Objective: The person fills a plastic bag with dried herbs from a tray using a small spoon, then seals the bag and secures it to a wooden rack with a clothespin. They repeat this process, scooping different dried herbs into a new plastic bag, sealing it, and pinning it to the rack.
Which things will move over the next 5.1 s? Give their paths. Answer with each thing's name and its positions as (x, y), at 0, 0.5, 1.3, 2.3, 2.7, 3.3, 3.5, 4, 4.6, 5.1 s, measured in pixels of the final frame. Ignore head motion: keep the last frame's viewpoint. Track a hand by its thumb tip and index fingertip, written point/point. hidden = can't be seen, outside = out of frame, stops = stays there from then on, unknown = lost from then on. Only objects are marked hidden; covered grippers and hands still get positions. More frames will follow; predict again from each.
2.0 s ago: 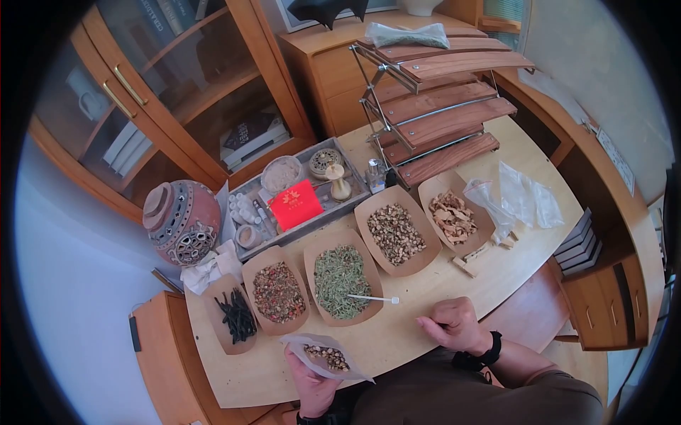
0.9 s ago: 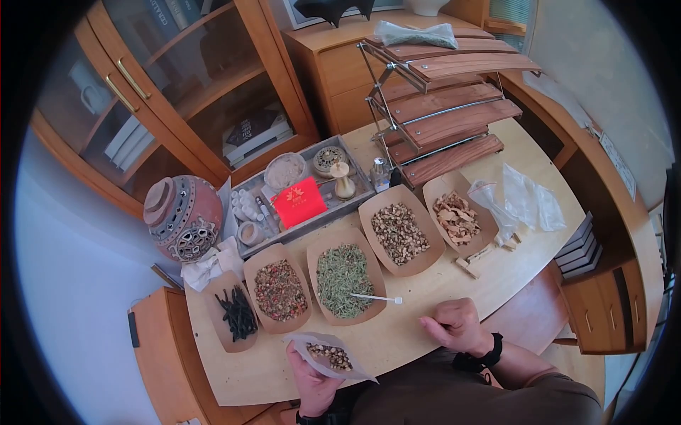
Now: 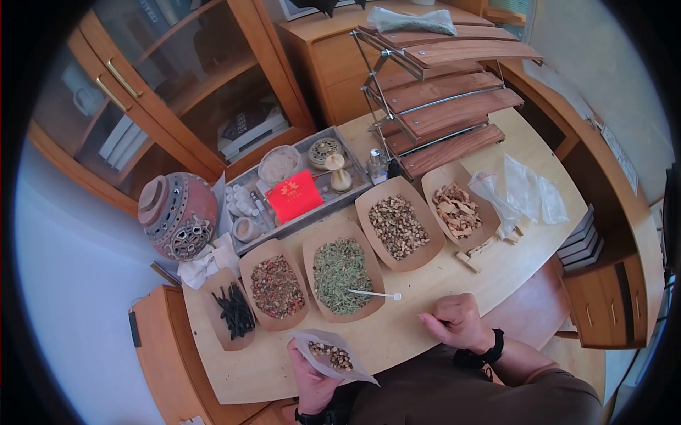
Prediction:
left hand: (349, 371)/(303, 336) (348, 369)/(303, 337) (348, 368)/(302, 334) (344, 365)/(299, 344) (342, 367)/(307, 342) (338, 368)/(287, 339) (338, 368)/(287, 340) (339, 364)/(297, 346) (339, 365)/(297, 348) (333, 371)/(283, 339)

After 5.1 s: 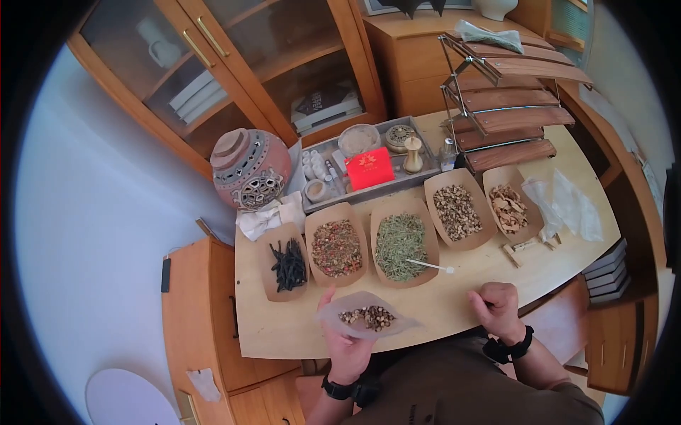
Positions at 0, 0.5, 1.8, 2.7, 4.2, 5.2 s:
translucent plastic bag of dried herb pieces: (366, 317) (400, 319) (409, 329) (406, 325) (419, 334) (418, 329)
left hand: (379, 329)/(337, 293) (388, 333)/(382, 307) (396, 335)/(400, 325) (400, 327)/(401, 321) (390, 318)/(399, 308) (397, 327)/(396, 326)
right hand: (469, 296)/(486, 307) (441, 332)/(445, 324) (443, 324)/(436, 313) (435, 326)/(432, 317) (444, 322)/(425, 322) (435, 320)/(429, 310)

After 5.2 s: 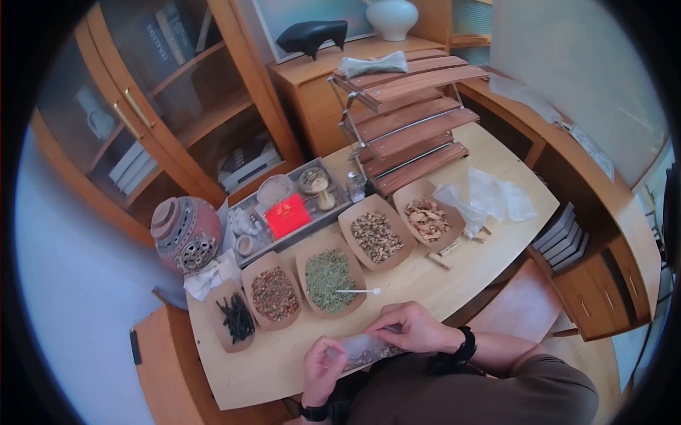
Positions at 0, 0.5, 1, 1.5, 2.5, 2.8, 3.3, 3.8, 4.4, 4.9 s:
wooden clothespin: (441, 261) (441, 261) (441, 261) (441, 261) (441, 261) (441, 261) (434, 265) (377, 322) (370, 332) (368, 335)
left hand: (341, 352)/(340, 351) (346, 346)/(337, 329) (354, 348)/(342, 330) (342, 349)/(349, 348) (358, 347)/(351, 336) (356, 343)/(347, 333) (352, 344)/(346, 341) (354, 343)/(349, 339) (361, 346)/(356, 341) (358, 345)/(355, 340)
right hand: (376, 338)/(367, 330) (381, 324)/(375, 323) (371, 343)/(365, 336) (384, 339)/(369, 339) (385, 338)/(385, 333) (384, 339)/(382, 335) (442, 273)/(449, 263) (391, 321)/(382, 313) (378, 333)/(365, 319) (375, 336)/(365, 320)

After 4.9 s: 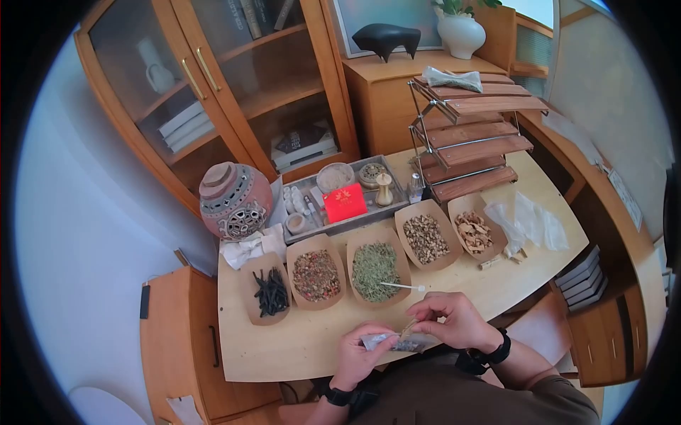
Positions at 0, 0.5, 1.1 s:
right hand: (414, 330)/(408, 313) (404, 344)/(417, 334) (411, 338)/(407, 325)

